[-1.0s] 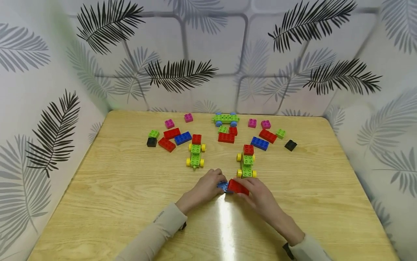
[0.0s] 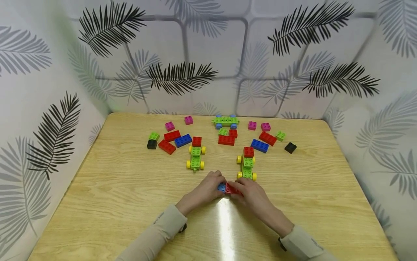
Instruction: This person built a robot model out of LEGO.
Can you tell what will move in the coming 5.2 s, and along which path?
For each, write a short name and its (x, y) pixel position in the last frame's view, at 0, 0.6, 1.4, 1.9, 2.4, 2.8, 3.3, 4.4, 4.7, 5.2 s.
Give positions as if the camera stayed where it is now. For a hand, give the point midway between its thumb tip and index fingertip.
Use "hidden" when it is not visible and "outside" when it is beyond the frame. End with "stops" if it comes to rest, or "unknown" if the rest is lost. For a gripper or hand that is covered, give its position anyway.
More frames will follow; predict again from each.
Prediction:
red 2x4 brick: (167, 147) (167, 147) (167, 147) (167, 147) (167, 147) (167, 147) (170, 149) (182, 156) (209, 181) (219, 188)
left hand: (225, 185) (226, 185) (227, 185) (228, 186) (228, 186) (220, 175) (175, 146) (189, 154) (214, 177) (223, 185)

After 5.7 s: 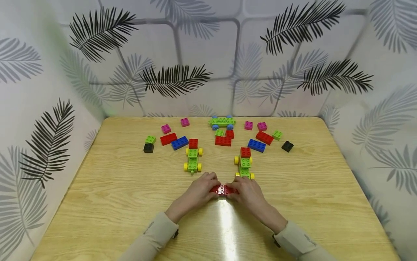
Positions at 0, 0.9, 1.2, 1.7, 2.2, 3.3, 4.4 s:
red 2x4 brick: (231, 190) (231, 190) (225, 191) (226, 190) (224, 193) (210, 160) hidden
red 2x4 brick: (216, 190) (215, 190) (212, 190) (212, 190) (213, 192) (200, 158) (200, 158)
green brick car with yellow wheels: (193, 157) (193, 157) (193, 157) (193, 158) (193, 163) (197, 177) (198, 177)
left hand: (221, 186) (218, 180) (197, 151) (197, 141) (198, 146) (203, 157) (204, 157)
right hand: (227, 186) (224, 186) (220, 186) (220, 187) (217, 188) (206, 158) (205, 158)

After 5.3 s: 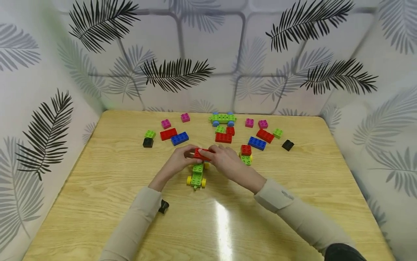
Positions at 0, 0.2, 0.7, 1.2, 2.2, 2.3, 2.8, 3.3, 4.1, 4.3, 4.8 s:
red 2x4 brick: hidden (219, 156) (225, 154) (228, 152) (232, 152) stops
red 2x4 brick: (201, 154) (203, 154) (205, 153) (207, 151) (212, 151) stops
green brick car with yellow wheels: (197, 173) (198, 173) (199, 172) (202, 171) (207, 171) stops
green brick car with yellow wheels: (246, 159) (246, 159) (244, 164) (239, 170) (235, 172) stops
right hand: (206, 155) (212, 152) (242, 145) (237, 152) stops

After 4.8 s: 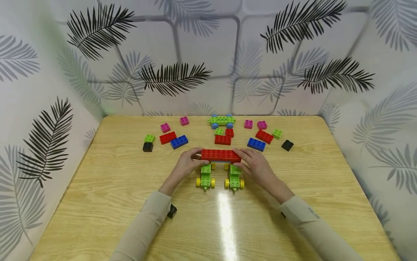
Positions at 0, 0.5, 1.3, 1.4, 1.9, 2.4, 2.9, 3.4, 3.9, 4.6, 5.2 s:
small black square brick: (287, 146) (287, 145) (268, 143) (262, 145) (249, 148) (243, 153) stops
right hand: (234, 154) (279, 142) (262, 143) (257, 144) (246, 148) (239, 152) (239, 152) (238, 153) (238, 152) (236, 153) (235, 155)

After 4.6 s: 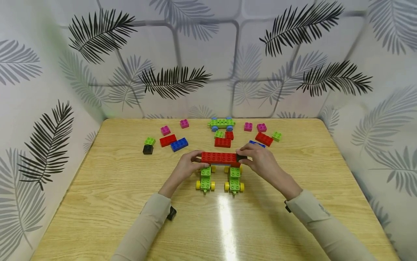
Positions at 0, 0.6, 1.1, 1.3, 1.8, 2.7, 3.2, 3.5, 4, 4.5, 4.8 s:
small black square brick: (148, 149) (148, 149) (148, 149) (148, 149) (148, 149) (148, 148) (150, 150) (149, 144) (183, 145) (198, 152) (199, 154)
left hand: (209, 156) (209, 156) (210, 154) (210, 154) (202, 150) (157, 145) (156, 147) (157, 142) (188, 144) (204, 151) (205, 152)

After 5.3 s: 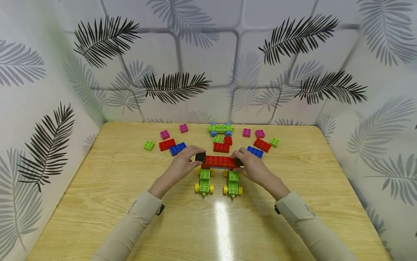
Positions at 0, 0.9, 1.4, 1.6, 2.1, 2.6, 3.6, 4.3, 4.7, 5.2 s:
left hand: (206, 155) (206, 155) (207, 157) (207, 157) (207, 157) (208, 158) (208, 157) (191, 144) (185, 145) (185, 145)

